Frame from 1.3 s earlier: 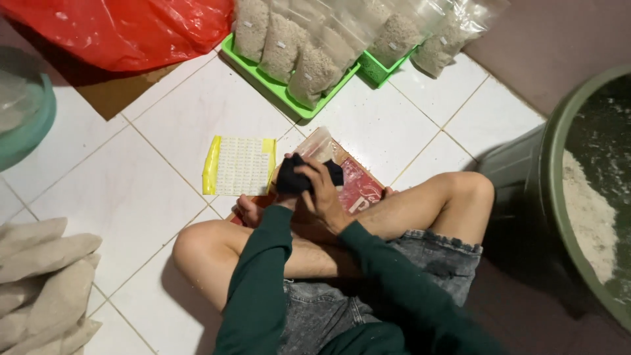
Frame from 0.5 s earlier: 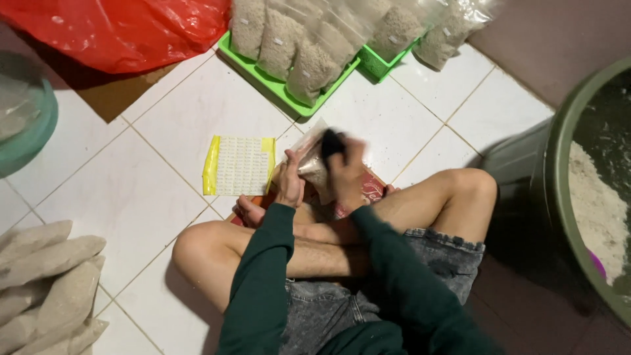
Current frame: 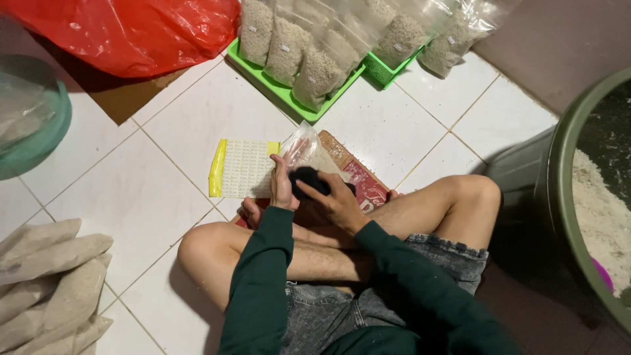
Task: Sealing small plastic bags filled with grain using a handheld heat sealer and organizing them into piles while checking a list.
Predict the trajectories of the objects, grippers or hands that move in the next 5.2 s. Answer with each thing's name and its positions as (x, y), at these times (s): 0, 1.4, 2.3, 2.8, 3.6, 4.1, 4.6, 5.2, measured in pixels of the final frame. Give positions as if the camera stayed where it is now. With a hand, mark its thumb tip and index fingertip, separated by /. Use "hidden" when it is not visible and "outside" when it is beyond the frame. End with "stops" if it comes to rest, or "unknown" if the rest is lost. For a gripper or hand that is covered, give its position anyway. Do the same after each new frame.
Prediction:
clear zip bag of grain: (312, 160) (290, 151) (292, 156) (293, 160) (304, 169) (309, 177) (315, 189) (315, 168)
black cloth: (311, 183) (311, 168) (313, 153) (372, 161) (356, 164) (326, 204) (317, 222) (356, 175)
left hand: (269, 154)/(295, 145) (247, 150)/(277, 137) (247, 153)/(278, 140) (227, 154)/(259, 141) (251, 152)/(279, 152) (241, 158)/(269, 162) (256, 153)/(301, 145) (273, 158)/(295, 137)
right hand: (309, 200)/(302, 184) (318, 173)/(310, 155) (313, 168)/(310, 141) (377, 173)/(367, 156) (355, 167)/(348, 149) (350, 171)/(333, 174) (358, 181)/(322, 180) (348, 186)/(343, 174)

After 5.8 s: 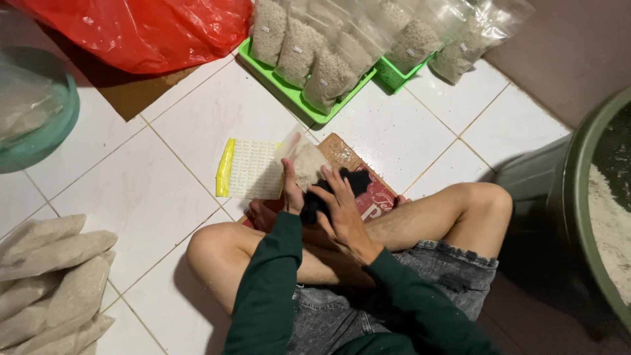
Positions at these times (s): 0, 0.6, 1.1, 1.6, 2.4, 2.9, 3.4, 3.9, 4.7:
clear zip bag of grain: (309, 166) (326, 212) (327, 209) (325, 195) (296, 181) (301, 181) (294, 168) (300, 174) (289, 169)
black cloth: (333, 190) (321, 162) (313, 160) (361, 151) (350, 198) (326, 165) (360, 199) (360, 184) (331, 205)
left hand: (283, 139)/(298, 134) (284, 172)/(295, 172) (318, 172)/(303, 168) (312, 194)/(310, 181) (274, 181)/(275, 128) (280, 179)/(283, 129) (266, 173)/(257, 130) (275, 173)/(268, 136) (262, 173)/(248, 144)
right hand: (317, 210)/(310, 187) (307, 154)/(310, 148) (310, 176)/(303, 156) (360, 153)/(363, 138) (351, 203)/(343, 185) (329, 171)/(323, 161) (352, 201)/(350, 185) (353, 199)/(349, 180) (331, 218)/(326, 197)

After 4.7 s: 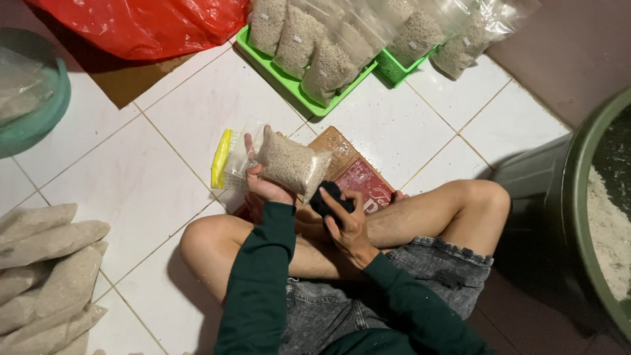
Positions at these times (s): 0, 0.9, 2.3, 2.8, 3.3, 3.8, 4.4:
clear zip bag of grain: (286, 163) (297, 166) (300, 150) (325, 151) (338, 191) (337, 183) (339, 175)
black cloth: (328, 200) (347, 198) (367, 192) (336, 181) (322, 146) (345, 135) (393, 127)
left hand: (259, 166)/(244, 135) (270, 164)/(263, 125) (308, 156)/(291, 144) (288, 147)/(302, 141) (326, 164)/(335, 143) (349, 186)/(335, 153) (350, 181)/(329, 139)
right hand: (328, 213)/(324, 192) (351, 202)/(350, 185) (377, 161)/(355, 185) (334, 195)/(322, 182) (321, 150)/(318, 132) (347, 137)/(349, 124) (393, 129)/(396, 107)

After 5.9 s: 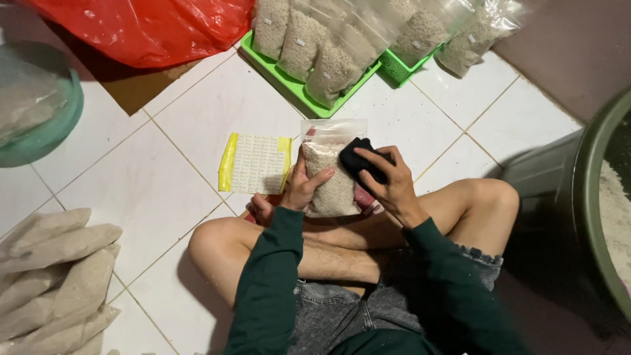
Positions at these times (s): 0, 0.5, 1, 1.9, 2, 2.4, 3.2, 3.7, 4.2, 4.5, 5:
clear zip bag of grain: (330, 171) (325, 163) (312, 155) (299, 152) (295, 146) (308, 152) (284, 152) (317, 152) (339, 182) (343, 180) (335, 176)
black cloth: (362, 162) (358, 161) (358, 179) (332, 197) (337, 198) (353, 191) (324, 213) (338, 156) (346, 141) (398, 139) (369, 185)
left hand: (338, 172)/(315, 130) (325, 160)/(298, 124) (318, 147)/(280, 118) (297, 138)/(273, 139) (289, 135)/(271, 134) (298, 146)/(293, 138) (279, 151)/(278, 138) (319, 163)/(311, 149) (349, 192)/(341, 167) (358, 191)/(343, 150) (343, 175)/(319, 147)
right hand: (364, 169)/(361, 148) (366, 162)/(364, 144) (359, 189)/(351, 176) (335, 207)/(324, 195) (340, 210)/(330, 198) (350, 199)/(346, 189) (322, 208)/(325, 189) (338, 167)/(335, 148) (346, 150)/(341, 133) (391, 145)/(390, 130) (335, 191)/(353, 157)

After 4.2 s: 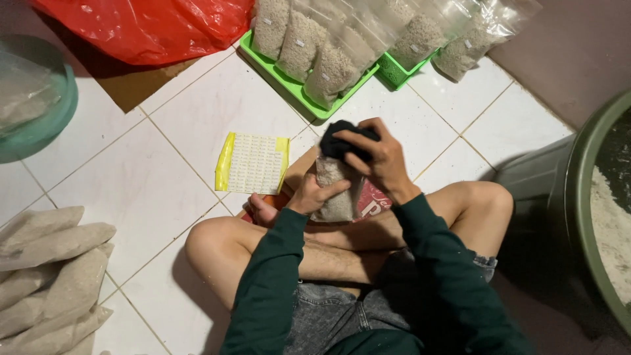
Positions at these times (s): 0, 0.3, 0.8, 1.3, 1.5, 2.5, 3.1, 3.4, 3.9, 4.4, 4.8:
clear zip bag of grain: (337, 183) (343, 181) (334, 177) (325, 158) (315, 152) (333, 193) (334, 188) (333, 188) (316, 175) (307, 164) (298, 165)
black cloth: (345, 142) (396, 141) (367, 187) (348, 179) (336, 184) (339, 153) (350, 164) (376, 140) (354, 187) (324, 199) (355, 213)
left hand: (347, 193)/(339, 168) (357, 192)/(342, 151) (342, 176)/(318, 148) (355, 174)/(307, 135) (319, 164)/(317, 147) (303, 166)/(248, 189) (304, 163)/(261, 173) (308, 170)/(255, 190) (279, 153)/(288, 139) (258, 155)/(271, 137) (246, 158)/(268, 130)
right hand: (345, 151)/(341, 134) (389, 147)/(388, 132) (334, 192)/(351, 158) (332, 187)/(350, 163) (322, 197)/(336, 164) (338, 164)/(334, 144) (358, 188)/(350, 152) (371, 151)/(373, 130) (349, 188)/(347, 171) (326, 220)/(318, 193) (362, 231)/(347, 209)

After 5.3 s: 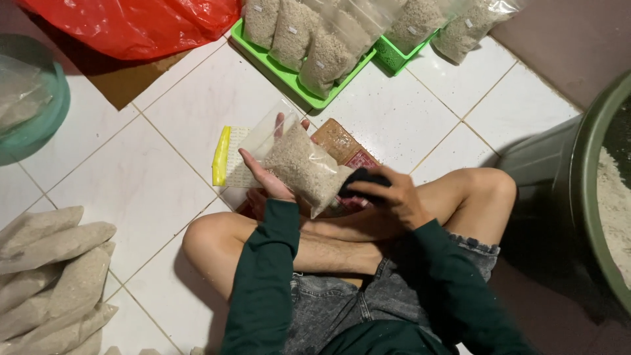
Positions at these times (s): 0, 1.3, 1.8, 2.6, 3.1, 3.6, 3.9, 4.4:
clear zip bag of grain: (299, 162) (333, 159) (326, 95) (319, 99) stops
black cloth: (366, 185) (396, 161) stops
yellow-edged label sheet: (236, 158) (236, 158) (236, 158) (236, 158) (236, 158) (236, 158) (236, 158) (254, 159)
left hand: (237, 151)/(277, 115) (307, 112)/(299, 110) (325, 97)/(303, 88) (315, 112)/(295, 106) (356, 129)/(360, 132) (372, 171)/(362, 150) (256, 148)/(248, 139) (230, 153)/(227, 151)
right hand: (360, 197)/(352, 187) (340, 172)/(335, 159) (324, 105)/(331, 99) (321, 107)/(337, 88) (355, 147)/(353, 127) (370, 157)/(371, 137) (342, 174)/(340, 163) (332, 178)/(331, 173)

